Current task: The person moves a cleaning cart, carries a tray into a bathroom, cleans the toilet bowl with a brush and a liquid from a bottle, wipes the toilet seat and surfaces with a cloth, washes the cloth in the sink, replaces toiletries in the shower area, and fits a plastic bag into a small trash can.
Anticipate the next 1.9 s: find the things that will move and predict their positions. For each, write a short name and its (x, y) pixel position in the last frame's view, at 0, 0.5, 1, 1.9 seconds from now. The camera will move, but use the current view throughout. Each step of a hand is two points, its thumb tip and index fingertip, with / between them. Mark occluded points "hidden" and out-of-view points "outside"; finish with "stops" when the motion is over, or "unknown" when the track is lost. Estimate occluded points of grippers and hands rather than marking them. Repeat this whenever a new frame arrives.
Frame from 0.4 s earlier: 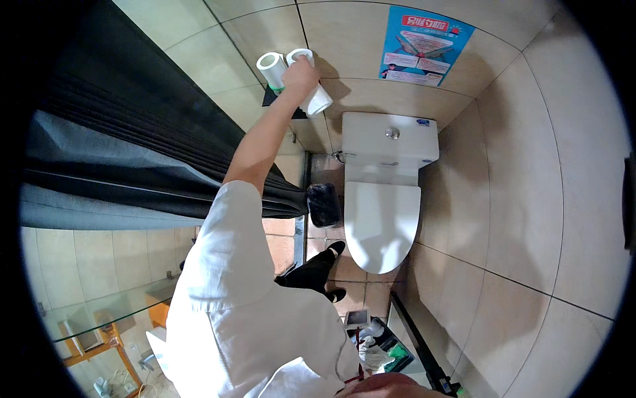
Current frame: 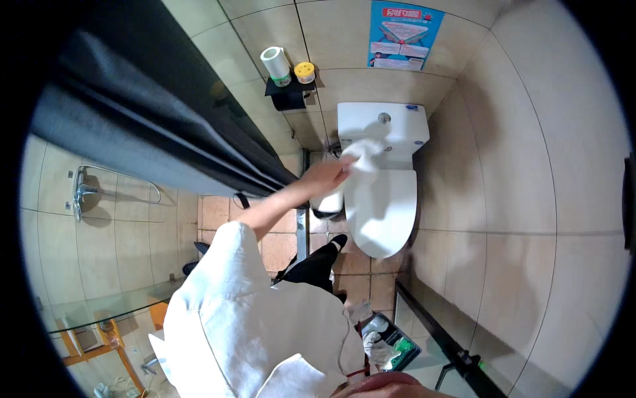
bunch of white toilet paper rolls: (348, 174) (243, 299) (232, 324) outside
black tray of cleaning supplies and toiletries: (388, 344) hidden hidden (303, 297)
left hand: (348, 174)/(352, 159) (248, 299)/(241, 292) (235, 328)/(228, 322) outside
right hand: (373, 364)/(371, 365) (376, 317)/(376, 320) (366, 313)/(367, 317) (314, 296)/(321, 299)

